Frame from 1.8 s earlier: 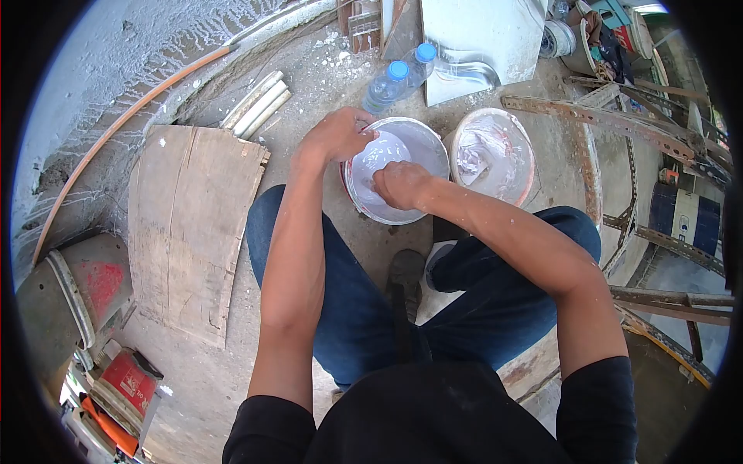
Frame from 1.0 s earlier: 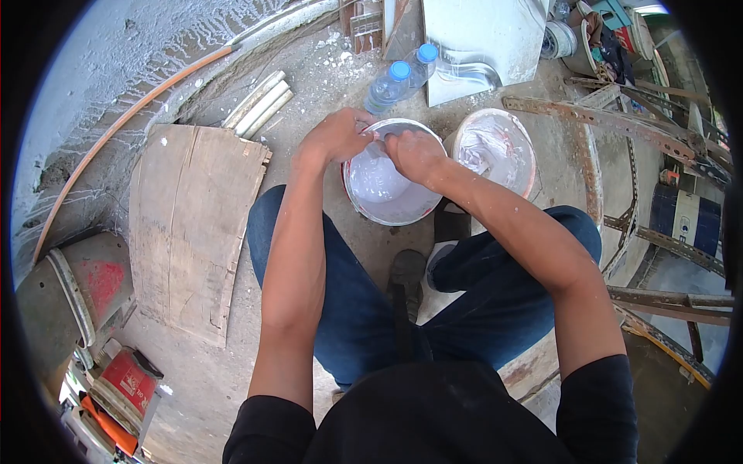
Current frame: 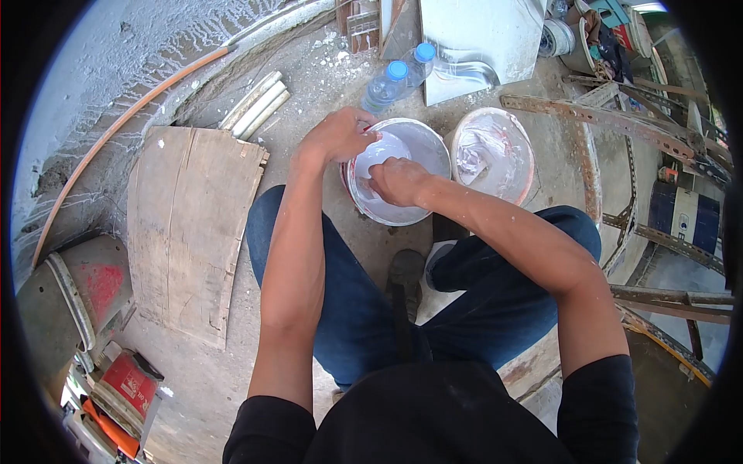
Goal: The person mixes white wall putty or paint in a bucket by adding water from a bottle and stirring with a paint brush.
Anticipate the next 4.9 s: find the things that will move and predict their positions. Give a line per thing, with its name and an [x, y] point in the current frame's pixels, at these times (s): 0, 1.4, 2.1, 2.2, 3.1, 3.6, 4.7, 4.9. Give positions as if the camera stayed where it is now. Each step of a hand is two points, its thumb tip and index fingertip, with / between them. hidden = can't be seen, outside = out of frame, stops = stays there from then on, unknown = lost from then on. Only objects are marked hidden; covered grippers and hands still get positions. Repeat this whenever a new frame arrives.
paint brush with red-tipped handle: [370, 177] [378, 150] [373, 158] [364, 182] [392, 150] [389, 176] [363, 189] [375, 145]
left hand: [379, 139]/[374, 125] [375, 134]/[371, 120] [366, 138]/[373, 121] [366, 138]/[373, 120] [363, 135]/[375, 115] stops
right hand: [372, 183]/[382, 178] [392, 161]/[389, 158] [383, 168]/[385, 166] [384, 183]/[385, 181] [398, 157]/[401, 154] [394, 167]/[400, 162] [383, 192]/[380, 192] [395, 164]/[390, 161]

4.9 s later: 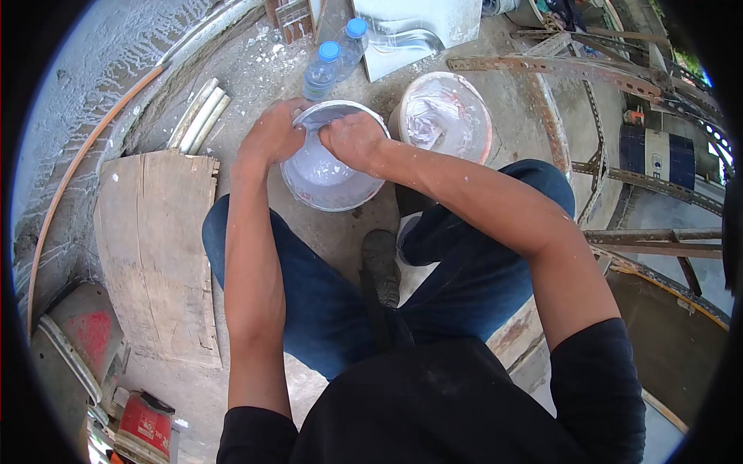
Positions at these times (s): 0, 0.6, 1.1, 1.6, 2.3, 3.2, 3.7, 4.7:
white and red bucket of paint: [336, 155] [334, 156] [328, 156] [326, 156] [324, 143] [322, 140] [328, 142] [328, 139]
paint brush with red-tipped handle: [319, 131] [315, 135] [305, 148] [307, 165] [322, 148] [319, 109] [315, 131] [338, 105]
left hand: [301, 129]/[310, 107] [298, 127]/[306, 110] [295, 127]/[303, 107] [292, 129]/[301, 109] [296, 119]/[292, 102] [282, 117]/[281, 101] [299, 117]/[294, 100] [295, 116]/[292, 101]
right hand: [343, 147]/[338, 145] [317, 143]/[336, 140] [310, 148]/[328, 143] [315, 166]/[327, 156] [328, 144]/[340, 140] [371, 60]/[367, 64] [334, 115]/[333, 110] [377, 82]/[366, 71]

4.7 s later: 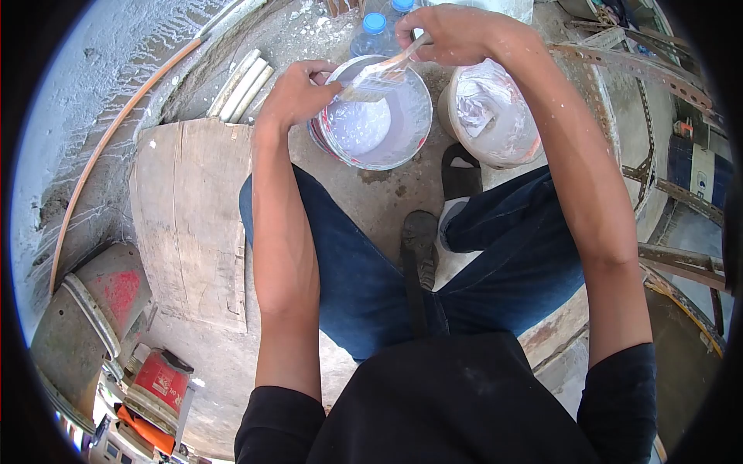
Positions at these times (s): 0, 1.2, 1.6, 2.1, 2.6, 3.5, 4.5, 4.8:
paint brush with red-tipped handle: [378, 73] [378, 92] stops
plastic bag of white putty: [475, 107] [475, 107] [475, 98] [508, 57] [548, 77] [469, 127] [414, 191] [415, 190]
left hand: [338, 86]/[335, 72] [328, 95]/[327, 79] [325, 99]/[325, 83] [335, 100]/[335, 84] [439, 46]/[411, 2] [486, 152]/[479, 122] [382, 144]/[401, 152] [390, 145]/[402, 155]
right hand: [424, 54]/[413, 43] [511, 92]/[496, 76] [484, 120]/[482, 119] [534, 33]/[522, 48] outside [456, 10]/[428, 48] [396, 117]/[398, 156] [395, 123]/[401, 160]

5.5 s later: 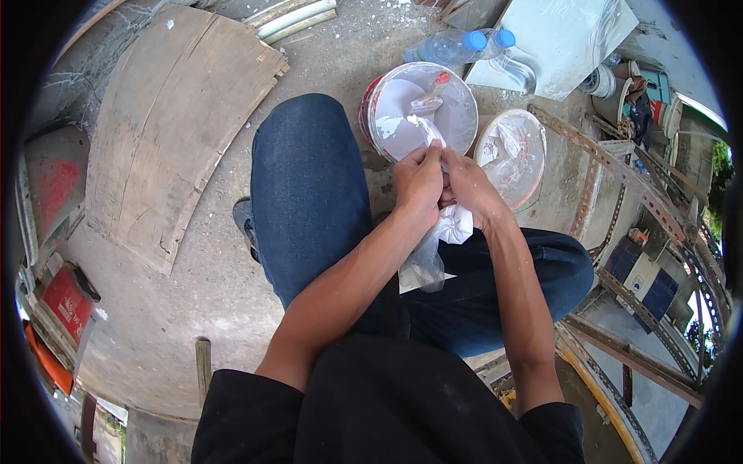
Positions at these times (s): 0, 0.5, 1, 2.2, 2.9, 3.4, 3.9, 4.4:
plastic bag of white putty: [445, 203] [451, 204] [457, 202] [449, 186] [444, 171] [446, 165] stops
left hand: [438, 144]/[449, 153] [445, 144]/[460, 157] [449, 151]/[467, 158] [444, 144]/[459, 151] [434, 138]/[451, 144] [434, 134]/[454, 142] [432, 131]/[452, 140] [443, 127]/[459, 142]
right hand: [448, 152]/[431, 168] [449, 158]/[435, 168] [453, 158]/[441, 164] [448, 162]/[443, 170] [447, 192]/[446, 176] [452, 202]/[454, 192] [450, 192]/[454, 195] [452, 191]/[458, 190]

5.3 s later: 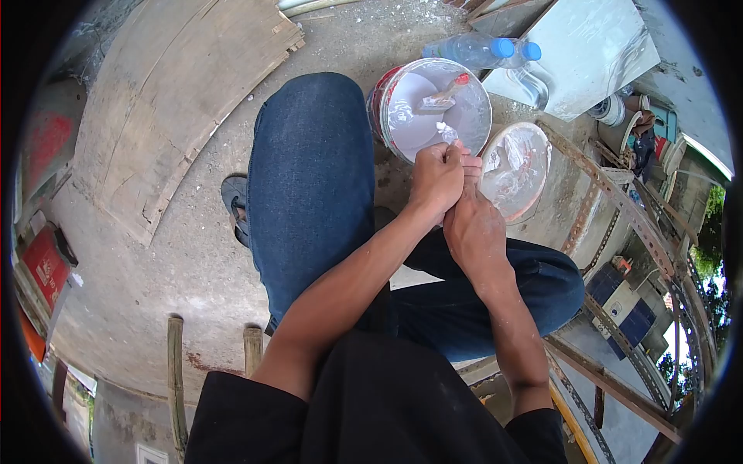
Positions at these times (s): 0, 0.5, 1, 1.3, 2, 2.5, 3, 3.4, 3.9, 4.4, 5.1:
paint brush with red-tipped handle: [442, 99] [442, 99] [442, 99] [442, 99] [442, 99] [442, 99] [442, 99] [442, 99] [442, 99] [442, 99] [468, 82]
plastic bag of white putty: [450, 145] [449, 141] [449, 139] [449, 137] [449, 135] [456, 138] [455, 140] [451, 137] [452, 132] [441, 147] [429, 142]
left hand: [460, 141]/[470, 155] [454, 138]/[469, 150] [454, 137]/[467, 148] [455, 134]/[465, 146] [452, 136]/[461, 148] [464, 136]/[474, 149] [463, 144]/[475, 159] [459, 137]/[470, 153] [453, 129]/[464, 146] [448, 135]/[458, 148] [437, 139]/[449, 149]
right hand: [454, 202]/[461, 189] [452, 200]/[458, 199] [451, 203]/[455, 199] [453, 204]/[455, 198] [451, 208]/[455, 192] [458, 199]/[463, 191] [454, 204]/[463, 193] [452, 202]/[462, 185] [453, 194]/[453, 190] [512, 136]/[500, 124] [498, 95]/[503, 89]

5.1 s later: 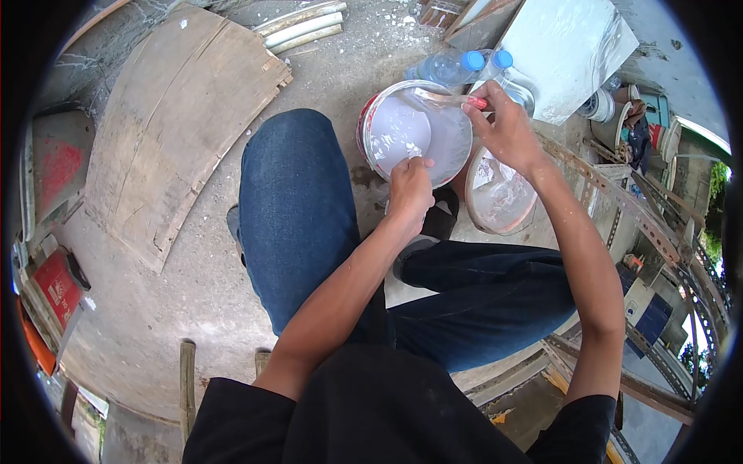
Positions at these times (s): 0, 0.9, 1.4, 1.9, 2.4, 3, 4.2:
paint brush with red-tipped handle: [442, 100] [442, 123] [436, 131] [431, 125] stops
plastic bag of white putty: [411, 161] [418, 164] [419, 166] [412, 164] [444, 150] [492, 181] [499, 167]
left hand: [418, 158]/[431, 166] [421, 163]/[430, 169] [424, 163]/[431, 170] [418, 171]/[429, 174] [462, 158]/[475, 167] [500, 194]/[502, 176] [454, 154]/[455, 134]
right hand: [470, 107]/[475, 101] [486, 111]/[484, 105] [479, 119]/[477, 111] [460, 136]/[463, 128] [459, 220]/[459, 200] [506, 203]/[505, 214] [535, 166]/[532, 144]

